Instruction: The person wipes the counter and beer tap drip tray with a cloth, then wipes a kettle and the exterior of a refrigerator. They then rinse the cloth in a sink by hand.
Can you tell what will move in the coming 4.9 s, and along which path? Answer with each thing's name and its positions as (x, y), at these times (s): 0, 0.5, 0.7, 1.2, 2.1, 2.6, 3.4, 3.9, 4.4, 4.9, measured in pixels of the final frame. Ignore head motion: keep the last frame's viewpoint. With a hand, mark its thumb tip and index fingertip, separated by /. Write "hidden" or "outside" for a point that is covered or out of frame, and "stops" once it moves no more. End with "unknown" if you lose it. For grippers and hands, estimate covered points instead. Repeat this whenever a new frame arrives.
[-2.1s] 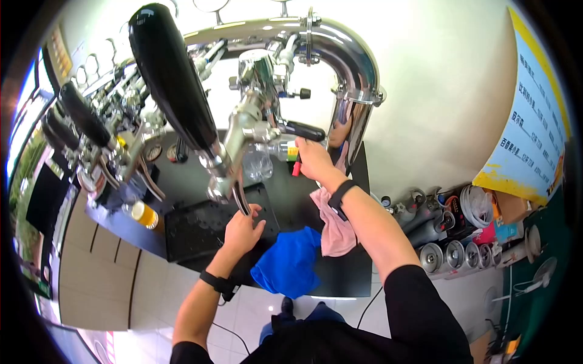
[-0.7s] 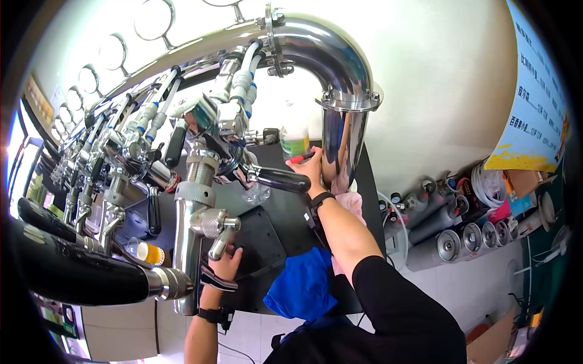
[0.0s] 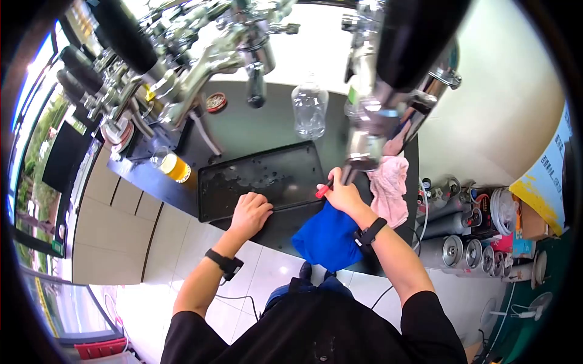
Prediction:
red-capped marker: (323, 190) (362, 199) (389, 216) (468, 272) (417, 288) (389, 252) (344, 226) (388, 272) (424, 305) (436, 316)
black drip tray: (261, 181) (271, 188) (290, 185) (388, 219) (337, 217) (307, 196) (276, 191) (316, 214) (357, 240) (373, 251)
blue cloth: (328, 239) (328, 239) (328, 239) (291, 212) (218, 160) (211, 197) (221, 221) (217, 197) (275, 187) (324, 174)
left hand: (270, 211)/(271, 206) (280, 221)/(281, 216) (301, 249)/(305, 245) (320, 220)/(318, 197) (237, 156)/(235, 141) (224, 206)/(224, 188) (223, 234)/(235, 225) (228, 209)/(230, 182) (292, 204)/(302, 180) (331, 195)/(351, 176)
right hand: (319, 184)/(332, 176) (344, 187)/(352, 187) (373, 198)/(378, 201) (459, 252)/(461, 257) (410, 263)/(413, 270) (378, 230)/(381, 237) (338, 210)/(344, 215) (382, 250)/(386, 256) (420, 283)/(422, 289) (435, 294)/(437, 299)

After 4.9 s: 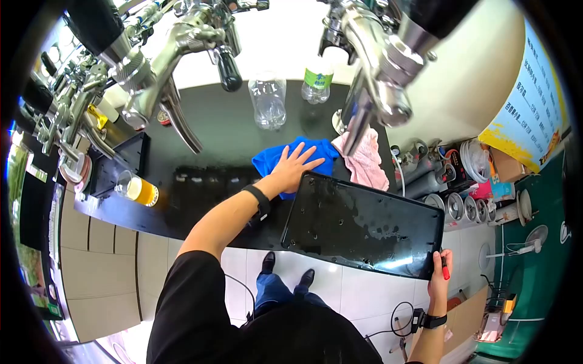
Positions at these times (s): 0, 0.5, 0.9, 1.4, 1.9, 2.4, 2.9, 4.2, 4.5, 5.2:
red-capped marker: (445, 270) (406, 262) (392, 258) (386, 258) (386, 260) (385, 260) hidden (346, 167) (309, 142) (302, 154)
black drip tray: (364, 226) (325, 213) (317, 211) (317, 208) (315, 209) (314, 208) (303, 201) (271, 193) stops
blue cloth: (295, 162) (239, 143) (237, 143) (239, 151) (240, 140) (246, 111) (227, 142) (189, 220) stops
clear plastic bottle: (268, 100) (268, 100) (268, 100) (272, 92) (279, 91) stops
pink cloth: (363, 158) (363, 158) (363, 158) (363, 158) (363, 158) (363, 158) (363, 158) (363, 158) (363, 158) (374, 180)
left hand: (308, 181)/(323, 158) (247, 149)/(248, 131) (240, 138)/(233, 120) (279, 109)/(264, 82) (248, 147)/(248, 141) (239, 105)/(238, 97) (238, 138)/(240, 123) (195, 222)/(189, 204) stops
right hand: (437, 250)/(441, 254) (399, 241)/(405, 247) (385, 239)/(390, 244) (382, 239)/(387, 244) (381, 241)/(385, 246) (380, 241)/(385, 246) (378, 232)/(383, 237) (349, 177)/(353, 177) (328, 141)/(328, 138) (371, 177)/(387, 157)

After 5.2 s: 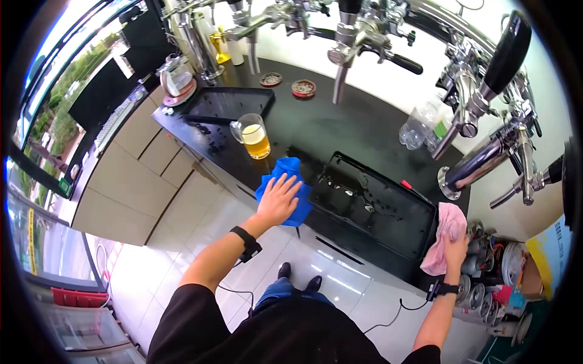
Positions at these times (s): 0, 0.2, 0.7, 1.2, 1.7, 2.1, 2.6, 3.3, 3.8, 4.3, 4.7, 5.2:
blue cloth: (285, 192) (285, 191) (274, 190) (217, 152) (242, 157) (213, 146) (252, 161) (284, 150) (256, 152) (229, 154) (215, 149) (209, 145)
glass mug of beer: (253, 136) (253, 136) (253, 136) (255, 136) (305, 138) (329, 127) (374, 171) (405, 203) (380, 158) (371, 142) (377, 146) (367, 140)
left hand: (296, 197)/(299, 180) (293, 198)/(299, 181) (276, 201)/(285, 191) (214, 153)/(220, 141) (252, 159)/(261, 144) (214, 144)/(219, 130) (262, 166)/(272, 150) (297, 152)/(304, 136) unknown
right hand: (446, 233)/(464, 222) (431, 223)/(451, 210) (256, 160)/(284, 133) (250, 147)/(273, 130) (299, 146)/(323, 135) (320, 131)/(343, 124) (364, 170)/(392, 170) (396, 196)/(419, 206) (369, 157)/(396, 156) (361, 136)/(383, 136) (365, 141)/(393, 144) (265, 115)/(271, 121)

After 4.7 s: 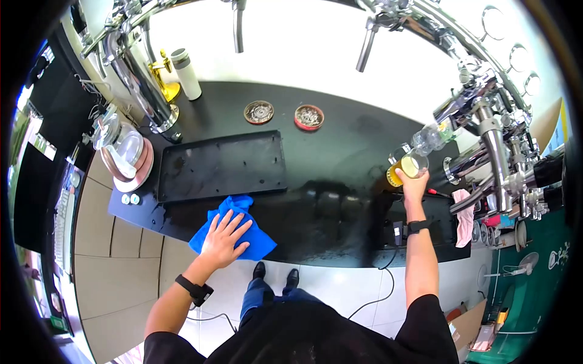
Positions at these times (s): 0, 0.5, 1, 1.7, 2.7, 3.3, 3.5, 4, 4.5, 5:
blue cloth: (233, 231) (217, 229) (201, 229) (179, 184) (181, 208) (247, 207) (246, 188) (220, 161) (322, 191) (201, 164)
black drip tray: (221, 167) (225, 168) (244, 175) (315, 200) (326, 209) (352, 228) (350, 227) (313, 241) (329, 268) (303, 240)
left hand: (247, 242)/(250, 220) (231, 244)/(236, 222) (216, 238)/(218, 217) (194, 173)/(189, 154) (192, 208)/(188, 187) (266, 218)/(279, 197) (266, 192)/(274, 172) (239, 159)/(238, 139) (331, 217)/(350, 208) (211, 160)/(215, 143)
right hand: (398, 167)/(420, 163) (287, 171)/(294, 173) (318, 188)/(325, 193) (391, 247)/(392, 256) (397, 256)/(398, 266) (415, 277)/(414, 287) (413, 274)/(410, 283) (385, 269)/(386, 274) (405, 302)/(404, 308) (379, 266)/(381, 271)

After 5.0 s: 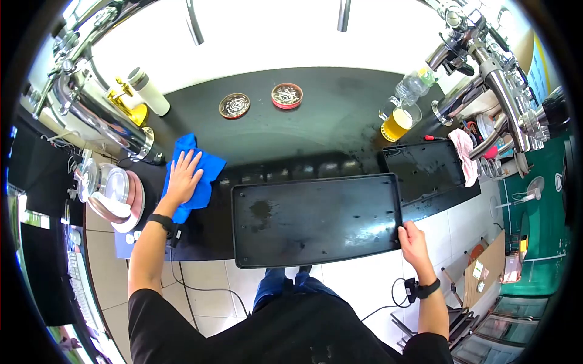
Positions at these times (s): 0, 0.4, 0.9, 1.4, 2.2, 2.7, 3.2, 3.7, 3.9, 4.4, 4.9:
blue cloth: (191, 177) (192, 167) (212, 157) (236, 149) (330, 123) (333, 115) (289, 108) (280, 82) (320, 78) (291, 83) (281, 102)
black drip tray: (317, 220) (290, 211) (290, 217) stops
red round ashtray: (287, 96) (287, 96) (287, 96) (287, 96) (287, 96) (281, 94) (230, 109) (218, 125) (210, 128) (209, 133) (215, 132)
left hand: (201, 169)/(199, 151) (207, 162)/(204, 142) (213, 157)/(213, 135) (227, 156)/(232, 142) (285, 112)/(276, 75) (284, 106)/(276, 72) (234, 123)/(225, 84) (224, 140)/(212, 96) (217, 143)/(203, 99) (215, 149)/(199, 107) (220, 146)/(207, 104)
right hand: (400, 226)/(404, 230) (366, 203)/(373, 206) (343, 163)/(348, 158) (230, 164)/(227, 137) (323, 137)/(326, 116) (320, 116)/(328, 101) (291, 120)/(286, 103) (270, 90)/(269, 78) (306, 78)/(316, 68) (278, 92)/(279, 79) (282, 115)/(277, 99)

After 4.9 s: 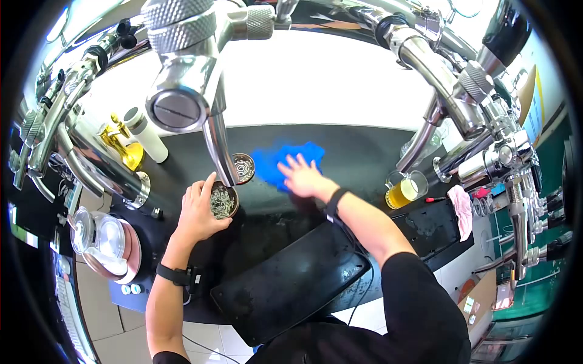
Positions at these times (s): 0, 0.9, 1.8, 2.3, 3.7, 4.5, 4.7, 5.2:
blue cloth: (288, 165) (353, 176) (278, 179) (212, 194) (278, 136) (206, 173) (221, 175) (253, 182)
red round ashtray: (220, 201) (307, 180) (315, 179) stops
dark round ashtray: (240, 168) (240, 168) (224, 178) (163, 209) (153, 225) (163, 218) (160, 215) (177, 201)
left hand: (225, 217)/(212, 170) (309, 194)/(307, 155) (234, 191)/(216, 154) (176, 221)/(152, 183) (170, 238)/(146, 201) (176, 233)/(154, 193) (172, 229)/(150, 189) (189, 215)/(169, 172)
right hand: (288, 180)/(283, 161) (362, 170)/(361, 157) (276, 191)/(276, 167) (230, 202)/(219, 189) (264, 136)/(272, 128) (206, 190)/(203, 175) (228, 185)/(222, 172) (258, 196)/(252, 180)

